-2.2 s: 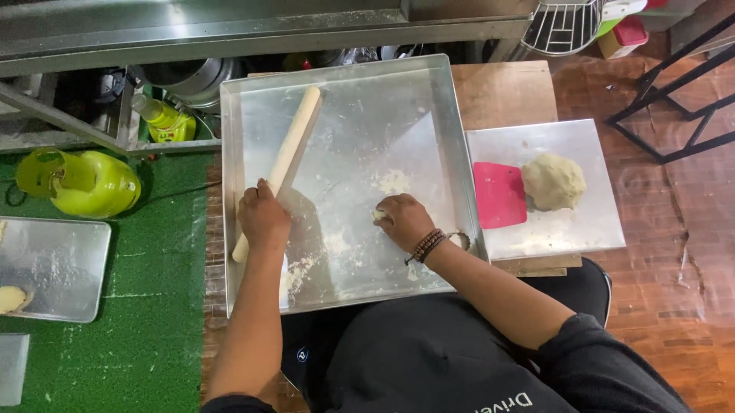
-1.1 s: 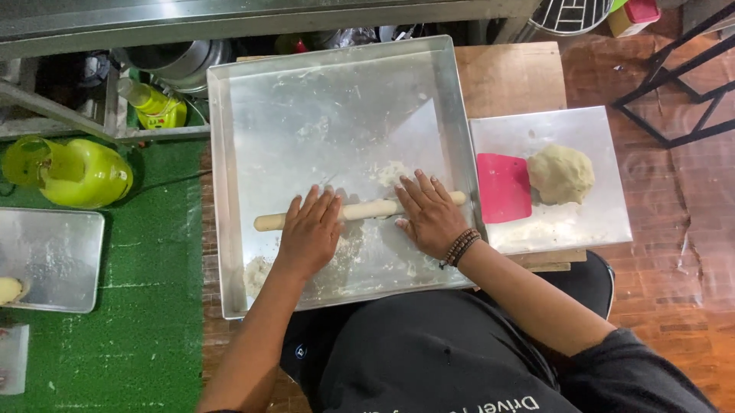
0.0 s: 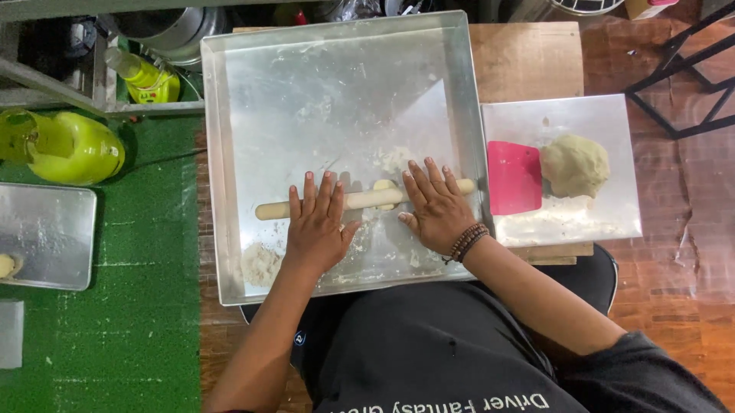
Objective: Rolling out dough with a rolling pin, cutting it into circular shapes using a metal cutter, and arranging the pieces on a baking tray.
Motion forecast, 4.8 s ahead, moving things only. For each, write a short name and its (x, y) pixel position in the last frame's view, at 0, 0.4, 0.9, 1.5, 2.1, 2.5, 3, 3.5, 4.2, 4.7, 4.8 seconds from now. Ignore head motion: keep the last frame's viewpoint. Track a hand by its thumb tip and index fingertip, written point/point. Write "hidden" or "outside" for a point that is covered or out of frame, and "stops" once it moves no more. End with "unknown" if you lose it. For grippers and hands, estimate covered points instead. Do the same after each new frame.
wooden rolling pin: (365, 200) (370, 214) (367, 184) (373, 216) (369, 198) (367, 192) (373, 221) (367, 193) (371, 212) (366, 195) (365, 185)
left hand: (360, 221)/(340, 185) (365, 249)/(344, 212) (363, 197)/(339, 161) (375, 259)/(349, 218) (368, 227)/(342, 189) (367, 216)/(339, 175) (375, 272)/(349, 229) (363, 209)/(337, 174) (370, 254)/(345, 217) (362, 218)/(338, 184) (357, 192)/(333, 160)
right hand: (399, 217)/(404, 177) (406, 245)/(412, 202) (396, 189)/(405, 150) (410, 256)/(416, 208) (402, 219)/(410, 176) (396, 207)/(407, 161) (414, 259)/(417, 214) (399, 199)/(406, 158) (409, 249)/(412, 205) (401, 209)/(405, 168) (395, 180)/(399, 143)

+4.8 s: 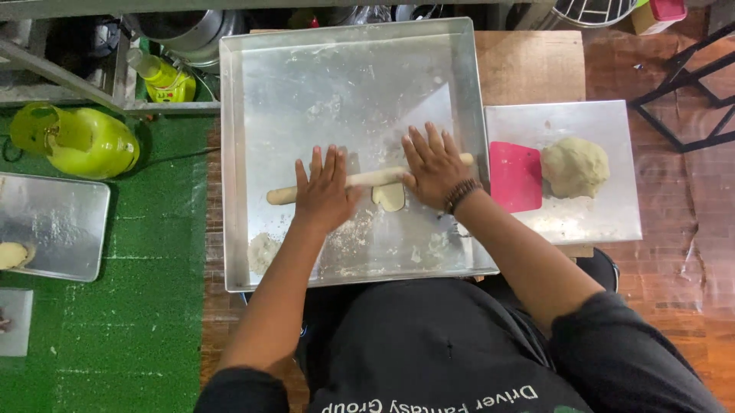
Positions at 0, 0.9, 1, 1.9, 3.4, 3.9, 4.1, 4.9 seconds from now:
wooden rolling pin: (371, 179) (376, 213) (377, 215) (319, 169) stops
round metal cutter: hidden hidden hidden hidden (394, 186) (438, 179) (437, 181) (433, 189)
left hand: (363, 185)/(341, 154) (362, 251)/(353, 219) (357, 244)/(353, 219) (307, 186)/(301, 174) (283, 209)/(272, 193) (262, 206)/(238, 187) (243, 206)/(224, 185) (252, 207)/(226, 185)
right hand: (400, 175)/(404, 140) (419, 249)/(418, 208) (422, 249)/(418, 213) (430, 221)/(425, 196) (388, 197)/(389, 165) (426, 182)/(428, 164) (396, 170)/(391, 163) (432, 204)/(429, 175)

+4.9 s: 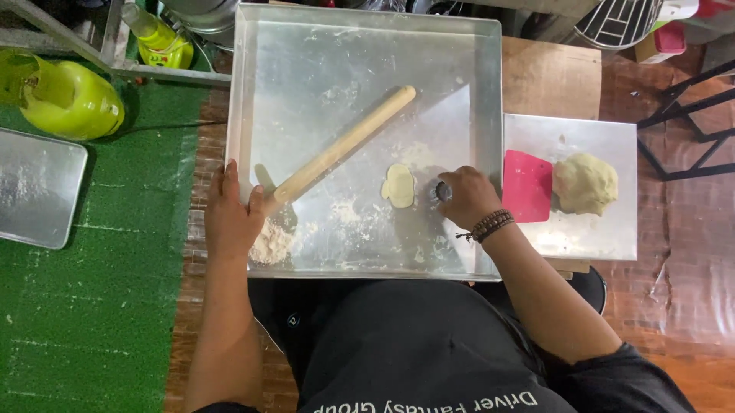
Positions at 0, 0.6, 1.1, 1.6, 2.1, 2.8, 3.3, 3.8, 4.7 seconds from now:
round metal cutter: (442, 190) hidden hidden (438, 192) (402, 189) stops
left hand: (257, 189)/(232, 163) (259, 190)/(233, 165) (264, 190)/(235, 164) (265, 190)/(237, 165) (267, 190)/(237, 166) (266, 189)/(236, 163) (382, 194)/(383, 180) (383, 192)/(385, 194) (380, 183)/(379, 173)
right hand: (440, 206)/(440, 176) (400, 172)/(403, 169) (418, 195)/(417, 192) (436, 206)/(435, 182) (407, 201)/(403, 176) stops

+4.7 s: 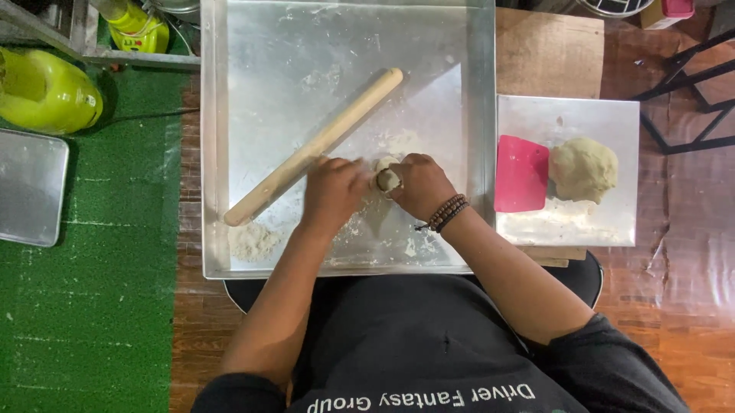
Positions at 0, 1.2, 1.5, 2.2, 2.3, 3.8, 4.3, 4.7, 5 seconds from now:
small piece of dough: (387, 176) (387, 176) (387, 176) (390, 182) (388, 184) (389, 216) (432, 222) (435, 220) (438, 218)
round metal cutter: (388, 180) (398, 175) (441, 169) hidden hidden (445, 172) stops
left hand: (367, 179)/(365, 168) (226, 196)/(196, 184) (229, 196)/(199, 182) (377, 221)/(378, 194) (391, 217)/(387, 189) (380, 227)/(382, 221) (378, 198)/(380, 180) (373, 193)/(379, 177) (362, 194)/(364, 176)
right hand: (393, 193)/(391, 169) (396, 181)/(400, 161) (433, 177)/(438, 154) (396, 166)/(396, 161) (397, 167)/(398, 163) (409, 231)/(393, 228) (445, 210)/(438, 200) (426, 197)/(420, 181) (392, 186)/(392, 171)

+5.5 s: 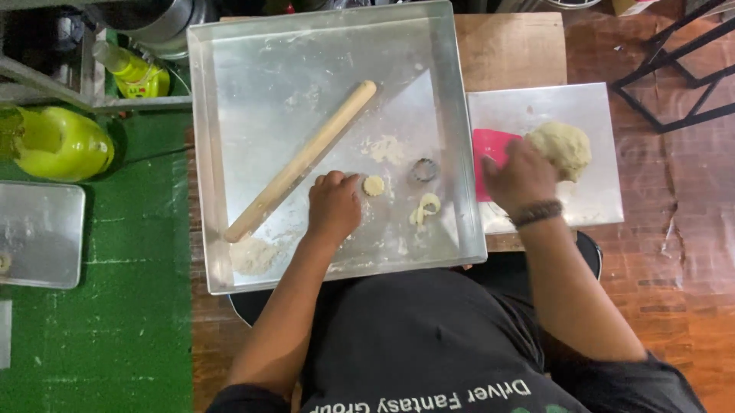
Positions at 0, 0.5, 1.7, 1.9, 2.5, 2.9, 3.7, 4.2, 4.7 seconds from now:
round dough cutout: (373, 185) (373, 185) (367, 187) (377, 162) (429, 32) stops
pink plastic dough scraper: (491, 155) (489, 169) (385, 192) (394, 170) (448, 30) (453, 24) (397, 85) (404, 66) (492, 99)
left hand: (353, 197)/(356, 182) (361, 196)/(365, 180) (349, 195)/(357, 181) (334, 186)/(339, 174) (363, 185)/(347, 183) stops
right hand: (473, 166)/(502, 162) (472, 182)/(515, 159) (389, 192)/(403, 179) (398, 168)/(407, 160) (461, 28)/(467, 15) (470, 27)/(468, 6) (397, 89)/(402, 99) (412, 70)/(417, 81) (505, 100)/(513, 94)

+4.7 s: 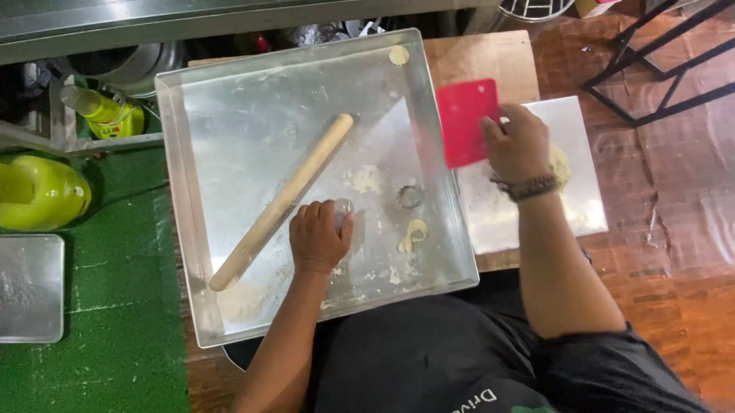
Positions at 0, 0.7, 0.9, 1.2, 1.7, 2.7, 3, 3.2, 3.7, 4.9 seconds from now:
pink plastic dough scraper: (469, 122) (488, 182) stops
left hand: (352, 215)/(332, 211) (411, 250)/(421, 240) (413, 250)/(422, 243) (400, 252)/(406, 252) (407, 255)/(411, 252) (411, 254)/(409, 249) (454, 228)/(465, 222) (505, 194)/(504, 193) (541, 187)/(557, 165) (540, 182)/(545, 169)
right hand: (482, 121)/(490, 114) (528, 189)/(536, 179) (534, 178)/(556, 163) (536, 172)/(544, 163) (544, 162)/(551, 167) (539, 176)/(538, 168) (556, 190)/(548, 170) (542, 196)/(546, 174) (537, 194)/(544, 183) (542, 198)/(546, 191)

